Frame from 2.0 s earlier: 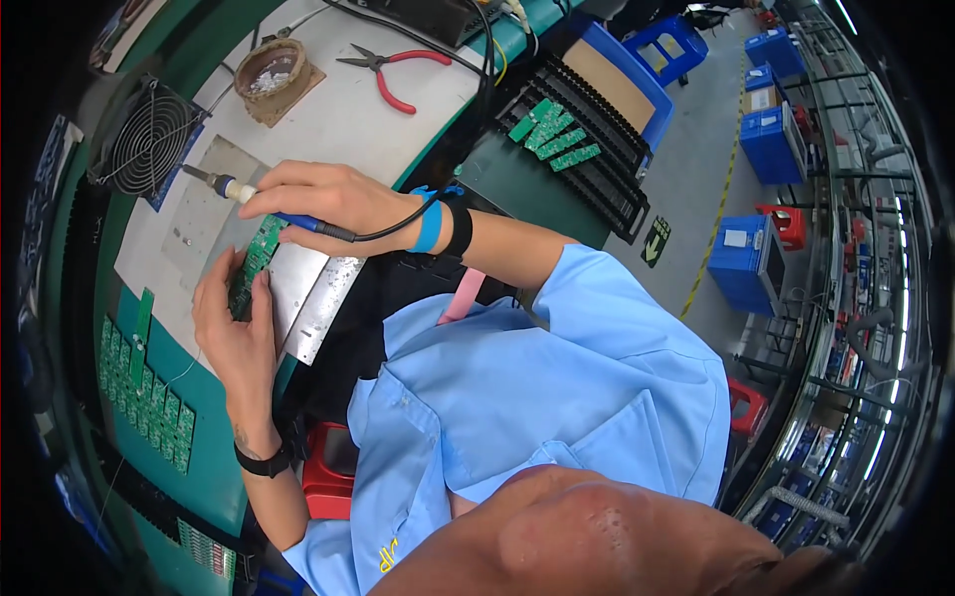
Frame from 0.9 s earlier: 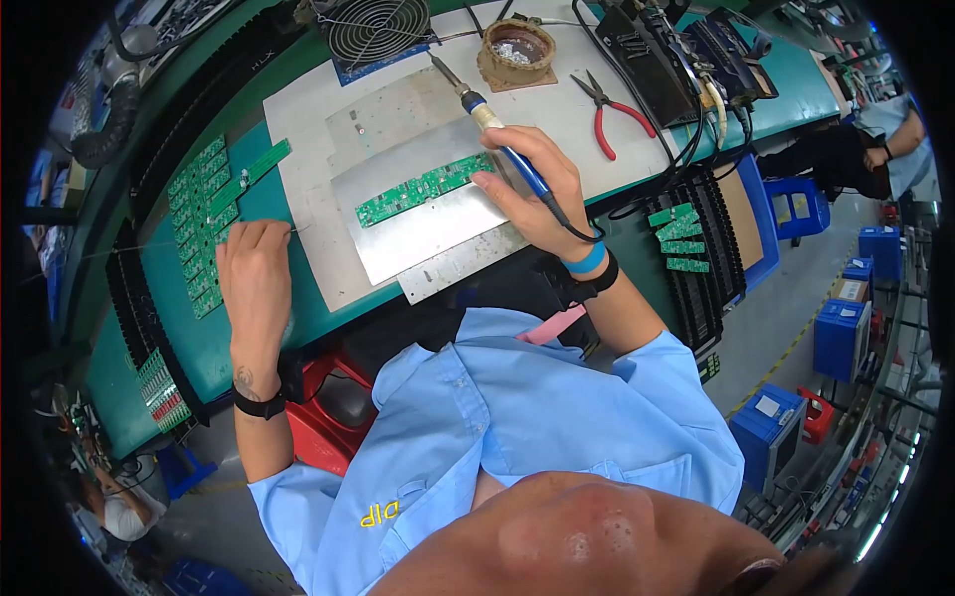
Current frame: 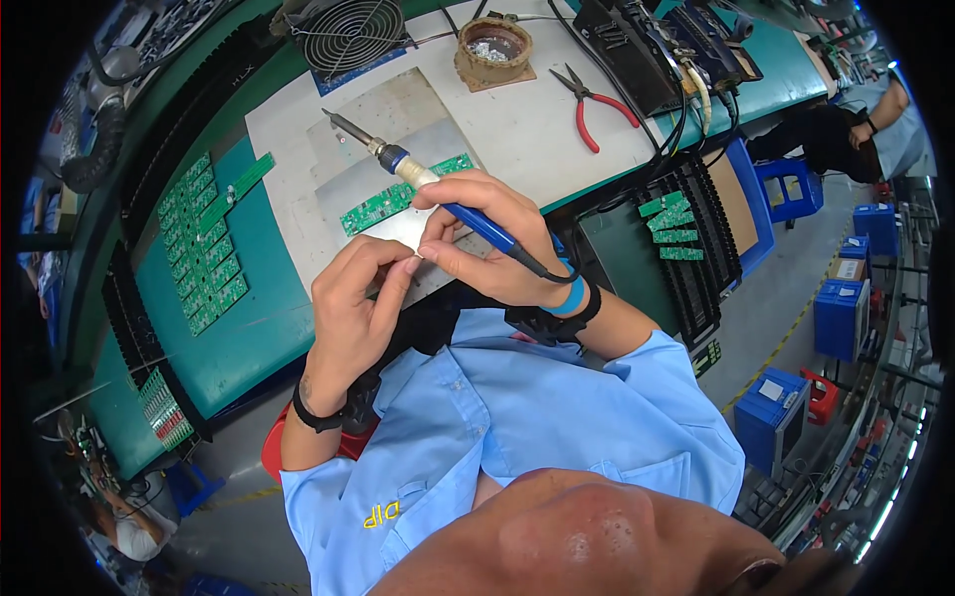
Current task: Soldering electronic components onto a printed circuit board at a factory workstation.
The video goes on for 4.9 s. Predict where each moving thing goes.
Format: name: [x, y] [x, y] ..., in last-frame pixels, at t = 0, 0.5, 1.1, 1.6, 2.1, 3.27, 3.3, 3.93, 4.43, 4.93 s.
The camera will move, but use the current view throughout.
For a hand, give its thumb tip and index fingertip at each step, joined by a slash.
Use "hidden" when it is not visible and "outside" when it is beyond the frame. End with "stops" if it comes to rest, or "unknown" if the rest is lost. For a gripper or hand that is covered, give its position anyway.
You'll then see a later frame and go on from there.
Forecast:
blue-handled soldering iron: [425, 182] [536, 168] [545, 227] [528, 233] [516, 231] [503, 229] stops
thin solder wire: [194, 343] [208, 292] [229, 238] stops
left hand: [411, 260]/[406, 254] [366, 220]/[362, 212] [383, 211]/[377, 204] [387, 212]/[383, 206] [390, 215]/[392, 204] [391, 213]/[381, 213] [391, 213]/[381, 213] [394, 213]/[386, 211] stops
right hand: [432, 250]/[425, 192] [531, 209]/[538, 163] [543, 240]/[549, 216] [519, 240]/[531, 220] [508, 238]/[520, 217] [496, 233]/[505, 215] stops

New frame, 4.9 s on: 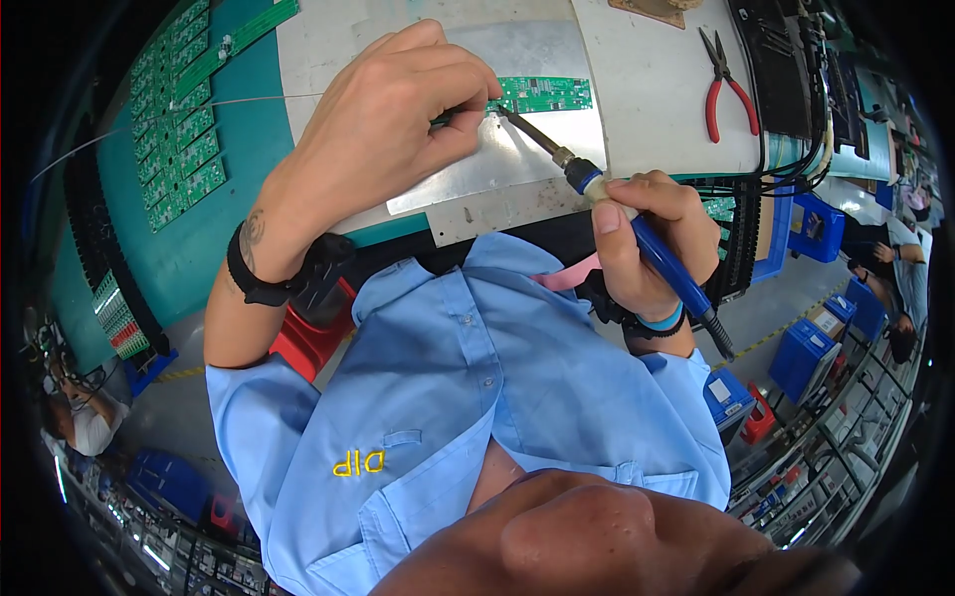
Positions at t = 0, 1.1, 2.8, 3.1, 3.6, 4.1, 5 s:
blue-handled soldering iron: [610, 204] [638, 172] [613, 167] [605, 88] [545, 66] [534, 67] [556, 69]
long green circuit board: [504, 97] [504, 97] [504, 97] [491, 96] stops
thin solder wire: [216, 103] [211, 119] [219, 120] stops
left hand: [465, 115]/[460, 109] [441, 93]/[435, 83] [441, 97]/[444, 87] [448, 104]/[444, 87] [458, 124]/[451, 90] [458, 126]/[447, 94] [470, 112]/[465, 91]
right hand: [601, 204]/[618, 184] [631, 184]/[649, 153] [611, 174]/[625, 156] [560, 122]/[581, 79] [517, 113]/[513, 67] [516, 118]/[514, 71] [517, 123]/[536, 71]

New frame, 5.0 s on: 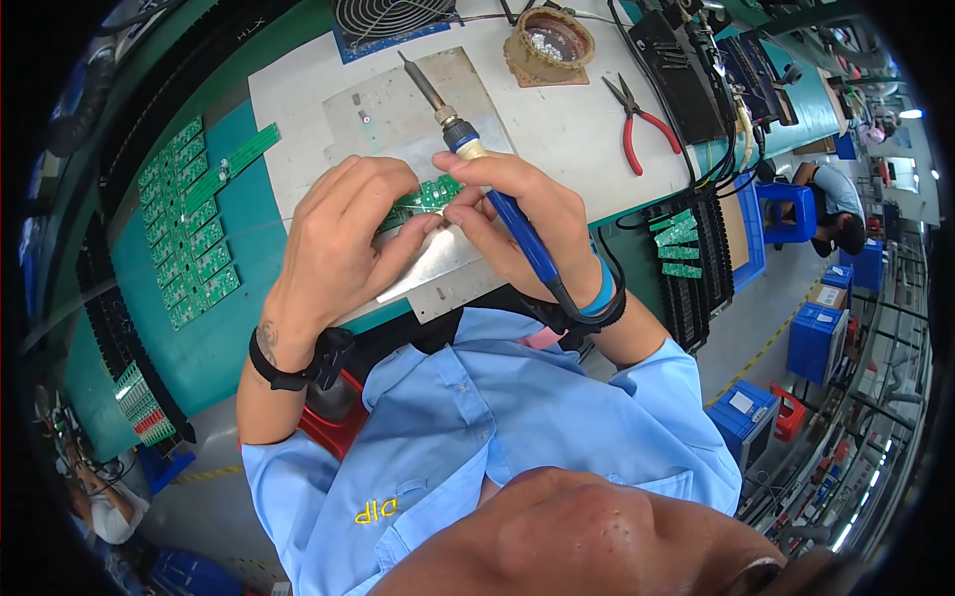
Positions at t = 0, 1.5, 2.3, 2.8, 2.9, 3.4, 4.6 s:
blue-handled soldering iron: [477, 161] [557, 238] [535, 236] [555, 220] [552, 222] [546, 237] hidden
thin solder wire: [239, 232] [232, 231] [234, 231] [224, 196] [229, 224] [241, 223] [241, 231]
left hand: [422, 209]/[414, 195] [399, 194]/[389, 190] [401, 199]/[396, 193] [320, 143]/[326, 140] [327, 143]/[329, 139] [396, 197]/[391, 190] [402, 205]/[399, 198]
right hand: [461, 210]/[459, 168] [560, 244]/[562, 219] [537, 239]/[542, 218] [566, 230]/[569, 206] [564, 232]/[569, 207] [550, 244]/[561, 224] unknown

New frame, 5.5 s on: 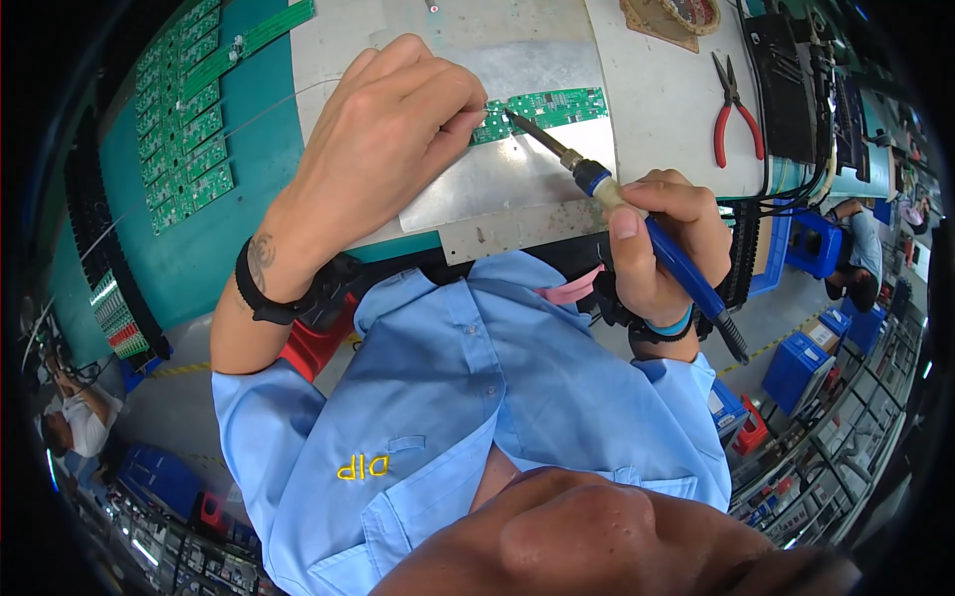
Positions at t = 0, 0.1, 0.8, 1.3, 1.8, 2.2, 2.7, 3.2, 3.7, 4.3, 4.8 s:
blue-handled soldering iron: [618, 204] [618, 204] [621, 204] [622, 201] [707, 135] [750, 89] [690, 17] stops
long green circuit board: [509, 116] [509, 116] [509, 116] [509, 116] [509, 116] [513, 112] [523, 109] [555, 111] [801, 158] [701, 266] [698, 249]
thin solder wire: [243, 124] [243, 124] [243, 130] [244, 137] [238, 125] [192, 115] stops
left hand: [467, 119]/[466, 111] [468, 119]/[467, 111] [468, 117]/[467, 109] [466, 117]/[468, 108] [456, 100]/[454, 91] [479, 133]/[486, 84] [481, 137]/[498, 88] [496, 132]/[516, 81] [481, 125]/[503, 43] [447, 85]/[459, 23] [445, 92]/[459, 37]
right hand: [615, 212]/[632, 190] [615, 212]/[632, 190] [619, 208]/[635, 188] [618, 202]/[636, 184] [694, 135]/[707, 126] [746, 96]/[756, 76] [733, 71]/[685, 27] [622, 132]/[607, 104] [779, 243]/[784, 220] [682, 269]/[681, 269] [688, 254]/[688, 253]

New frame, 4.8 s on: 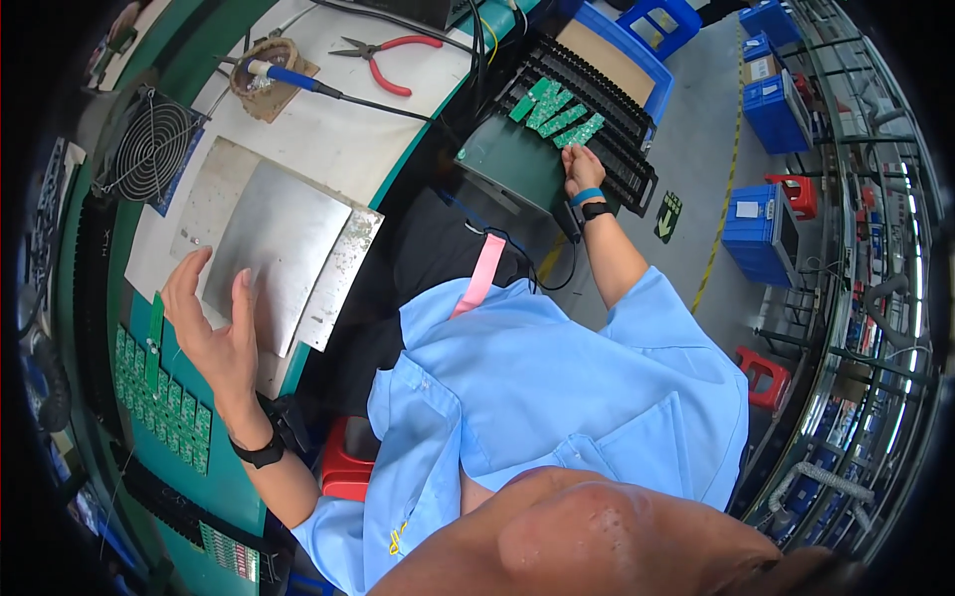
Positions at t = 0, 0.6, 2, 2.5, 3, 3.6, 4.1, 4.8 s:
long green circuit board: [154, 340] [154, 340] [163, 319] [159, 312] [293, 256] [307, 253] [337, 291] [293, 370]
left hand: [234, 274]/[203, 251] [221, 264]/[192, 248] [159, 345]/[138, 327] [153, 333]/[131, 314] [291, 301]/[232, 258] [325, 305]/[218, 309] [353, 335]/[279, 323] [284, 418]/[240, 395]
right hand: [576, 144]/[577, 144] [520, 97]/[511, 87] [315, 147]/[305, 135] [315, 148]/[304, 139] [308, 207]/[287, 194] [319, 201]/[305, 190] [340, 245]/[324, 233] [357, 275]/[291, 255]

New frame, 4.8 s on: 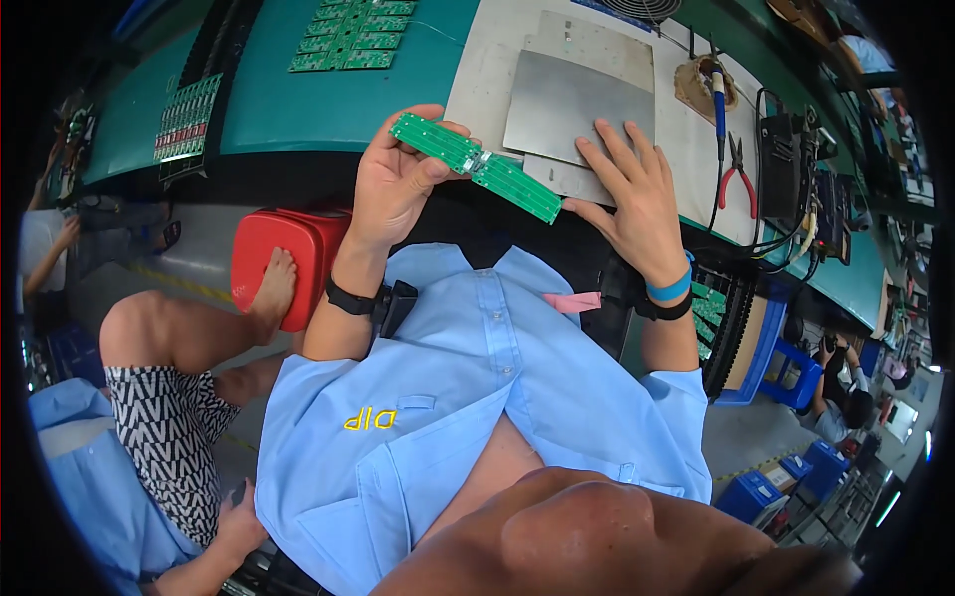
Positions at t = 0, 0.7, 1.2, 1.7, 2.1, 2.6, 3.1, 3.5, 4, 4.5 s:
blue-handled soldering iron: [719, 98] [719, 98] [719, 98] [719, 98] [719, 98] [719, 98] [719, 98] [719, 98] [719, 98] [748, 154]
long green circuit board: [476, 162] [498, 170] [513, 152] [476, 96] [514, 86] [568, 77] [615, 101] [595, 110] [588, 114] [585, 115]
metal plate with orange underside: [579, 116] [580, 113] [632, 112] [549, 100] [541, 103] [579, 84] [615, 123] [586, 123] stops
thin solder wire: [418, 24] [418, 24] [418, 24] [418, 24] [418, 24] [418, 24] [418, 24] [418, 24] [418, 24] [364, 3]
left hand: [439, 164]/[436, 107] [461, 167]/[466, 106] [481, 146]/[486, 96] [523, 133]/[520, 96] [520, 119]/[511, 86] [557, 91]/[548, 63] [615, 113]/[608, 87] [599, 124]/[598, 101] [586, 123]/[600, 96] [434, 45]/[437, 39]
right hand: [575, 204]/[586, 140] [589, 163]/[609, 79] [665, 154]/[676, 103] [625, 171]/[608, 111] [594, 182]/[569, 119] [548, 174]/[578, 108] [576, 141]/[625, 116] [610, 196]/[589, 164] [723, 145]/[700, 117] [754, 196]/[751, 181]

